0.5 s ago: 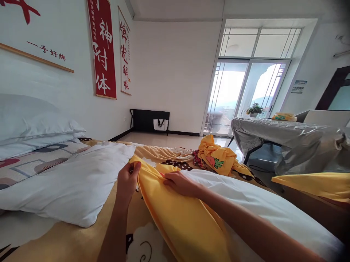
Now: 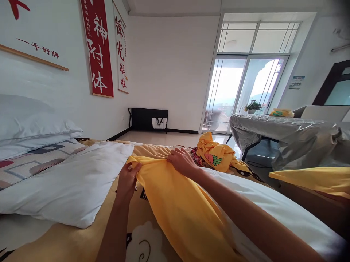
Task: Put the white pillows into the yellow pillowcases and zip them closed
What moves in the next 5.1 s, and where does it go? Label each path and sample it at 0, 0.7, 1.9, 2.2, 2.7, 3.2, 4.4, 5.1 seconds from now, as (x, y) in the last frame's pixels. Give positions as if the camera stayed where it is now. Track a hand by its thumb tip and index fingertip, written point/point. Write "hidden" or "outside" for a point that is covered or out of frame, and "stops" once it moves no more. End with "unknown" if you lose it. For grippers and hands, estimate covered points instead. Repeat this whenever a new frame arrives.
yellow pillowcase with fruit print: (180, 210) (180, 214) (166, 228) (176, 225) (195, 256) (183, 248) (173, 236) (171, 252)
white pillow: (262, 210) (262, 210) (306, 250) (299, 243) (285, 227) hidden (272, 247) (277, 240)
left hand: (143, 163)/(138, 161) (137, 162)/(134, 163) (154, 242)/(146, 235) outside/(210, 261) (206, 238)/(201, 245) (213, 226)/(201, 221) (162, 184)/(153, 188) (178, 172)/(178, 168)
right hand: (168, 159)/(170, 162) (192, 212)/(192, 216) (236, 254)/(216, 240) (215, 225)/(205, 222) (198, 208)/(190, 206) unknown

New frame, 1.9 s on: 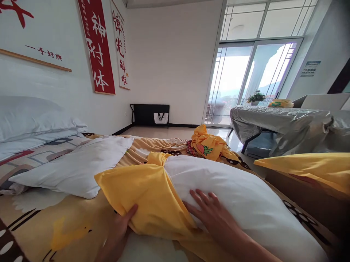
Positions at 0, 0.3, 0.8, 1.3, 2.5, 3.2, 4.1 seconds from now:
yellow pillowcase with fruit print: (149, 198) (151, 191) (164, 212) (159, 209) (159, 208) (151, 213) (141, 215)
white pillow: (238, 204) (235, 200) (233, 193) hidden (225, 208) (229, 204) (232, 207)
left hand: (138, 205)/(134, 202) (163, 221)/(172, 213) (174, 202)/(169, 205) (183, 195)/(176, 193) (151, 168)/(145, 173) (161, 157)/(163, 155) (157, 143)/(158, 143)
right hand: (199, 215)/(185, 205) (186, 196)/(179, 194) (176, 185)/(171, 183) unknown

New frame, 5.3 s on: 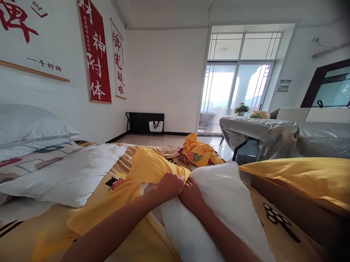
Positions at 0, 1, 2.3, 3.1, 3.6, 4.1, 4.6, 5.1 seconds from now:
yellow pillowcase with fruit print: (139, 188) (152, 163) (161, 187) (166, 193) (175, 191) (174, 177) (167, 173) (175, 165)
white pillow: (216, 211) (222, 192) (248, 195) (262, 200) (251, 195) (232, 179) (220, 170) (227, 171)
left hand: (181, 181)/(179, 182) (172, 187)/(168, 194) (117, 162)/(123, 158) (143, 156)/(141, 166) (137, 198)/(142, 194) (166, 169)/(162, 175) (154, 167)/(149, 173) (155, 167)/(150, 174)
right hand: (177, 189)/(175, 189) (182, 145)/(192, 153) (150, 149)/(155, 157) (172, 165)/(167, 164) (149, 196)/(151, 173) (171, 166)/(169, 169) (165, 173)/(165, 176) (158, 189)/(160, 196)

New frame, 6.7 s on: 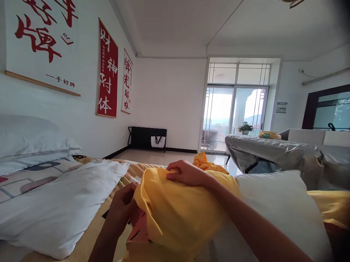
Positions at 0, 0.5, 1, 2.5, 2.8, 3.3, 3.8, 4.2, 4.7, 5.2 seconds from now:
yellow pillowcase with fruit print: (178, 210) (169, 208) (169, 217) (171, 217) (169, 218) (167, 218) (170, 213) (168, 224) (169, 224) (163, 220)
white pillow: (265, 215) (252, 214) (254, 211) (250, 215) (250, 214) (248, 212) (249, 214) (254, 217) (255, 217) (245, 215)
right hand: (167, 177)/(166, 174) (171, 167)/(170, 163) (146, 192)/(155, 190) (153, 175)/(146, 175) (146, 178)/(145, 179) (139, 184)/(140, 184) (148, 167)/(150, 171) (135, 188)/(132, 189) (143, 186)/(152, 191) (143, 178)/(141, 172)

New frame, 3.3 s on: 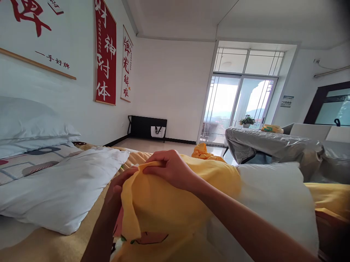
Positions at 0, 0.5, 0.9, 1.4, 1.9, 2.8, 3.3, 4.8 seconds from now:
yellow pillowcase with fruit print: (172, 205) (175, 200) (174, 211) (174, 210) (168, 206) (168, 204) (176, 202) (166, 200)
white pillow: (262, 204) (259, 205) (268, 209) (268, 209) (257, 206) (261, 206) (259, 202) (248, 200)
right hand: (144, 171)/(144, 171) (152, 155)/(154, 158) (140, 176)/(137, 177) (147, 173)/(156, 179) (148, 165)/(145, 159) (146, 166)/(150, 167) (157, 155)/(156, 158) (150, 153)/(152, 153)

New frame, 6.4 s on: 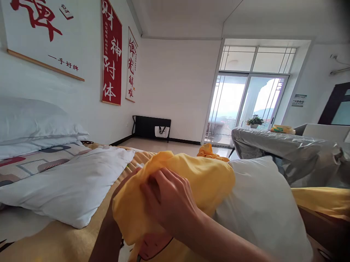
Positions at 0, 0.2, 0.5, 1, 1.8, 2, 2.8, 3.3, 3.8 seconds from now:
yellow pillowcase with fruit print: (178, 196) (177, 195) (176, 198) (176, 201) (172, 201) (171, 198) (175, 193) (173, 197) (171, 196)
white pillow: (260, 207) (260, 207) (261, 205) (258, 204) (259, 203) (259, 201) (258, 203) (258, 202) (255, 201)
right hand: (146, 184)/(150, 191) (147, 182)/(149, 190) (145, 191)/(145, 197) (146, 180)/(151, 187) (160, 160)/(159, 160) (166, 156)/(174, 161) (138, 183)/(146, 191) (138, 187)/(150, 193) (142, 179)/(147, 188)

